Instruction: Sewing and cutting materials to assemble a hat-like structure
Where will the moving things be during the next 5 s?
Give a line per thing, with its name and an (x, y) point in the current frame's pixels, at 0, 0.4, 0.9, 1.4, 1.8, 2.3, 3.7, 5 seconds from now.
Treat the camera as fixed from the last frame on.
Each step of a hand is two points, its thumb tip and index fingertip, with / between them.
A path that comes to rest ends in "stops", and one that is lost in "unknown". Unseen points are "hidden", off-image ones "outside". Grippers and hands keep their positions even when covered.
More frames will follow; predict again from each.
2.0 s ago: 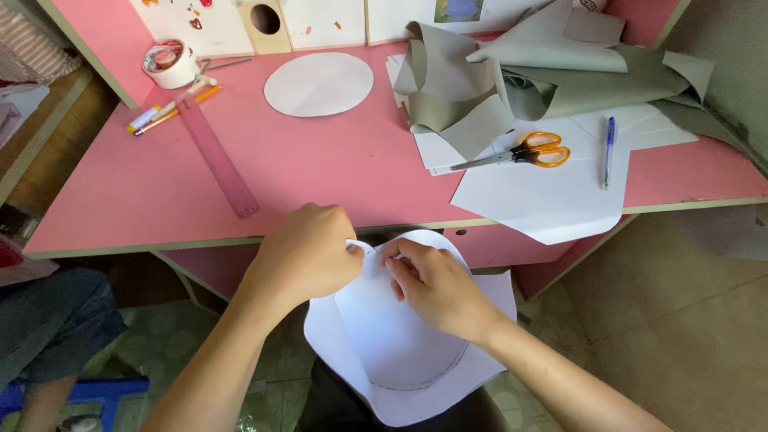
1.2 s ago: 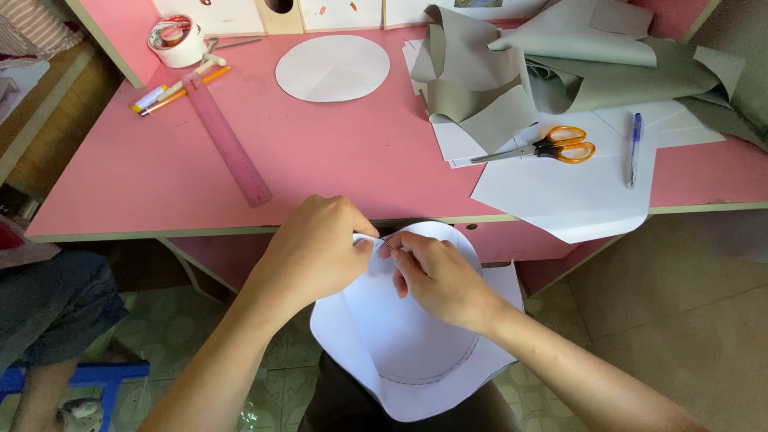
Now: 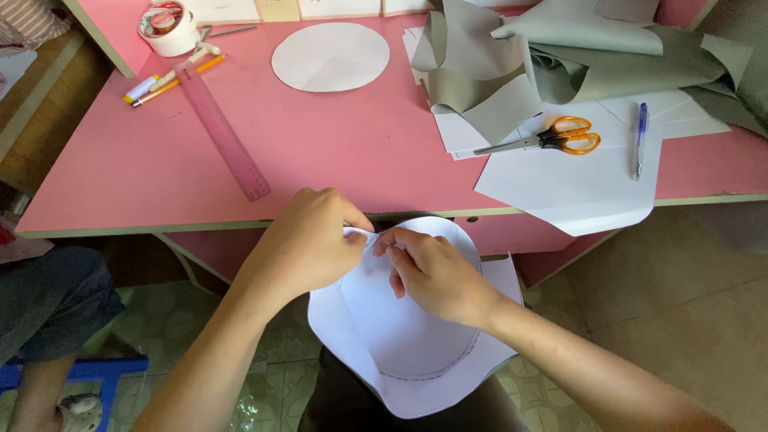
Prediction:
white and grey fabric hat piece: (406, 324) (403, 327) (459, 329) (495, 323) (498, 335) (480, 341) (414, 121) (388, 136)
sewing needle with thread: hidden hidden (397, 238) (428, 272) (432, 280) (440, 267) (405, 200) (435, 187)
left hand: (357, 242)/(371, 234) (354, 246)/(366, 244) (387, 244)/(337, 298) (419, 281)/(385, 327) (420, 286)/(426, 291) (412, 295)/(430, 274) (429, 117)/(447, 130) (418, 179)/(414, 180)
right hand: (396, 251)/(381, 261) (391, 248)/(382, 267) (422, 247)/(409, 272) (453, 280)/(447, 319) (454, 288)/(443, 331) (456, 274)/(473, 318) (429, 218)/(410, 215) (448, 197)/(427, 207)

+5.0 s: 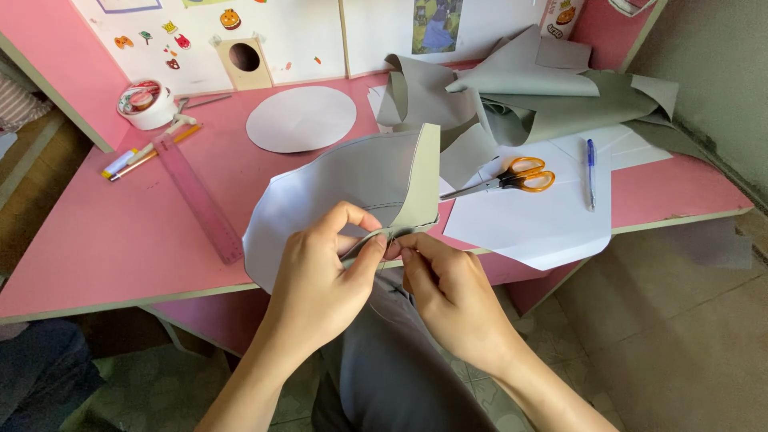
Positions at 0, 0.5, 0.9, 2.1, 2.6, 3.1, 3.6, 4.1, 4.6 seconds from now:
white and grey fabric hat piece: (346, 202) (346, 201) (338, 216) (353, 219) (355, 215) (358, 215) (356, 219) (375, 225) (368, 224)
sewing needle with thread: (395, 245) (394, 240) (412, 247) (417, 269) (425, 265) (422, 267) (423, 265) (435, 271) (438, 272)
left hand: (377, 240)/(373, 240) (376, 242)/(376, 242) (380, 261)/(401, 263) (406, 255)/(410, 260) (407, 246)/(406, 257) (410, 247)/(406, 260) (413, 260)/(417, 261) (423, 270)/(434, 271) (426, 269)/(430, 276)
right hand: (407, 253)/(389, 264) (409, 248)/(392, 263) (425, 253)/(431, 284) (426, 275)/(409, 291) (432, 272)/(419, 286) (434, 271)/(419, 291) (434, 269)/(419, 289) (442, 280)/(431, 295) (445, 278)/(437, 296)

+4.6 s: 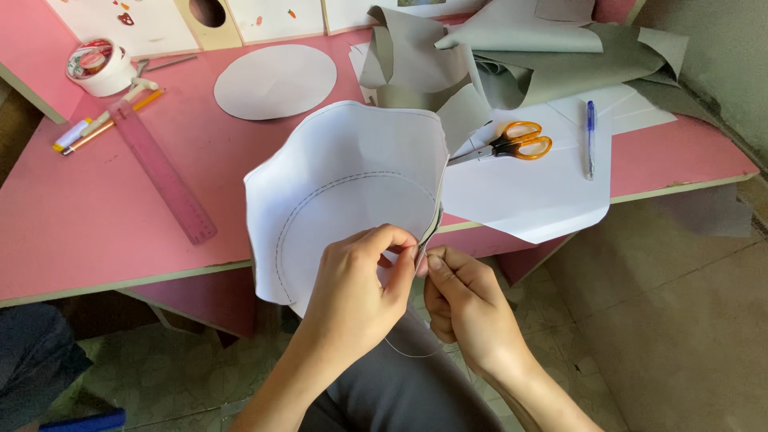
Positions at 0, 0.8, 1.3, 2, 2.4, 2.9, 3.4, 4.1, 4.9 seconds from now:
white and grey fabric hat piece: (346, 202) (341, 203) (360, 207) (355, 210) (342, 213) (336, 223) (334, 223) (324, 242) (321, 216)
left hand: (410, 251)/(415, 259) (406, 251)/(413, 268) (420, 262)/(429, 254) (414, 278)/(428, 254) (417, 273)/(419, 254) (409, 258)/(408, 254) (402, 255)/(406, 257) (386, 251)/(392, 268) (390, 250)/(391, 256)

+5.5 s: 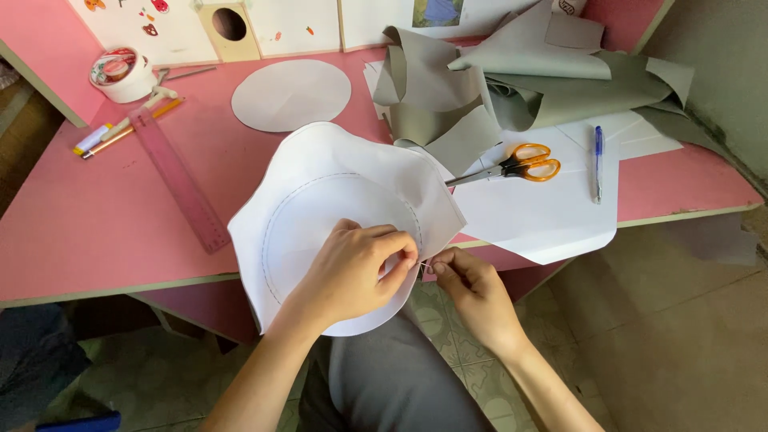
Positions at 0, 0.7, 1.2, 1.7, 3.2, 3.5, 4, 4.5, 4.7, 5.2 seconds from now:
white and grey fabric hat piece: (342, 218) (319, 197) (309, 190) (306, 193) (306, 191) (313, 187) (298, 186) (279, 185) (279, 187) (289, 186)
sewing needle with thread: (426, 263) (391, 234) (372, 220) hidden hidden hidden hidden hidden hidden hidden
left hand: (404, 260)/(403, 269) (376, 230)/(384, 232) (367, 212)/(368, 224) (356, 197)/(358, 203) (240, 76)/(243, 76) (191, 7)/(200, 15) (362, 226)/(371, 211) (375, 215)/(332, 227) (357, 228)/(314, 234) (345, 235)/(329, 259)
right hand: (435, 264)/(424, 275) (408, 240)/(397, 247) (419, 225)/(407, 193) (399, 221)/(385, 221) (405, 210)/(401, 207) (386, 213)/(383, 210) (394, 233)/(379, 223) (355, 262)/(366, 235) (360, 261)/(367, 238) (362, 268)/(371, 231)

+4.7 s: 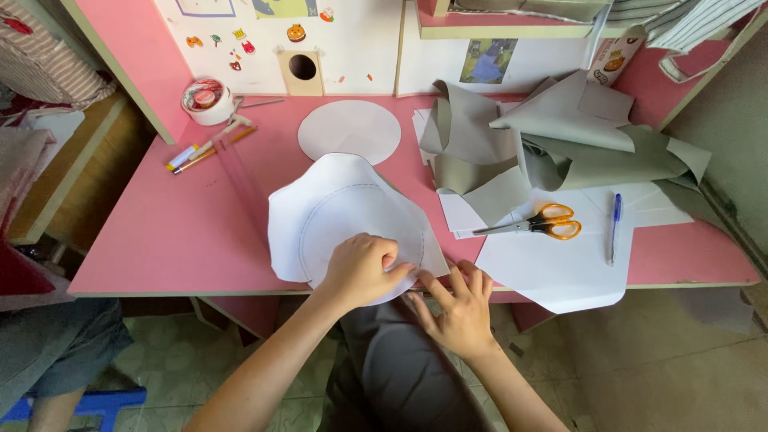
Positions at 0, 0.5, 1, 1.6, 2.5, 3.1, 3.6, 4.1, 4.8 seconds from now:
sewing needle with thread: hidden hidden hidden hidden hidden (370, 259) (376, 263) (408, 245) (413, 253)
left hand: (409, 265)/(376, 268) (402, 273)/(387, 290) (411, 251)/(413, 274) (402, 249)/(403, 271) (369, 254)/(418, 220) (363, 264)/(365, 260) (367, 259)/(365, 259) (387, 245)/(391, 247) (389, 245)/(395, 254)
right hand: (410, 293)/(418, 276) (410, 299)/(423, 271) (405, 298)/(406, 279) (416, 304)/(405, 277) (421, 260)/(439, 280) (426, 260)/(446, 279) (437, 259)/(446, 280) (432, 259)/(443, 274) (430, 261)/(440, 274)

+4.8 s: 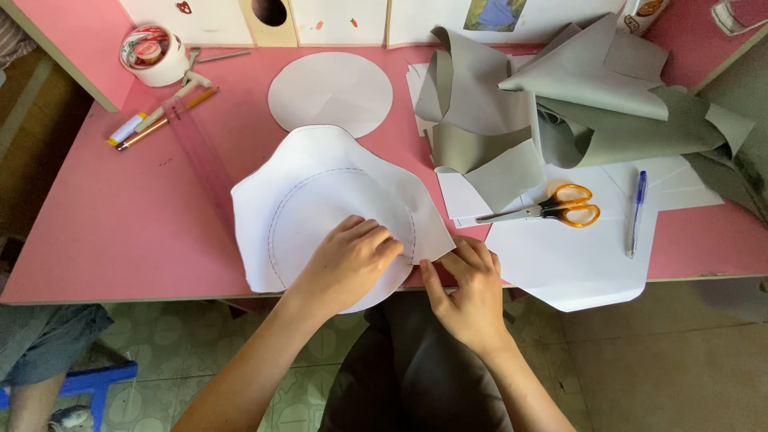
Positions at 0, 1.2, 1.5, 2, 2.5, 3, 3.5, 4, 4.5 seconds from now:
sewing needle with thread: (406, 256) (410, 255) (416, 255) hidden hidden hidden hidden (406, 238) (431, 265)
left hand: (377, 245)/(384, 257) (388, 253)/(387, 258) (401, 253)/(401, 259) (411, 256)/(408, 262) (412, 259)/(409, 257) (358, 172)/(357, 169) (390, 253)/(392, 261) (406, 240)/(407, 228) (426, 266)/(431, 256)

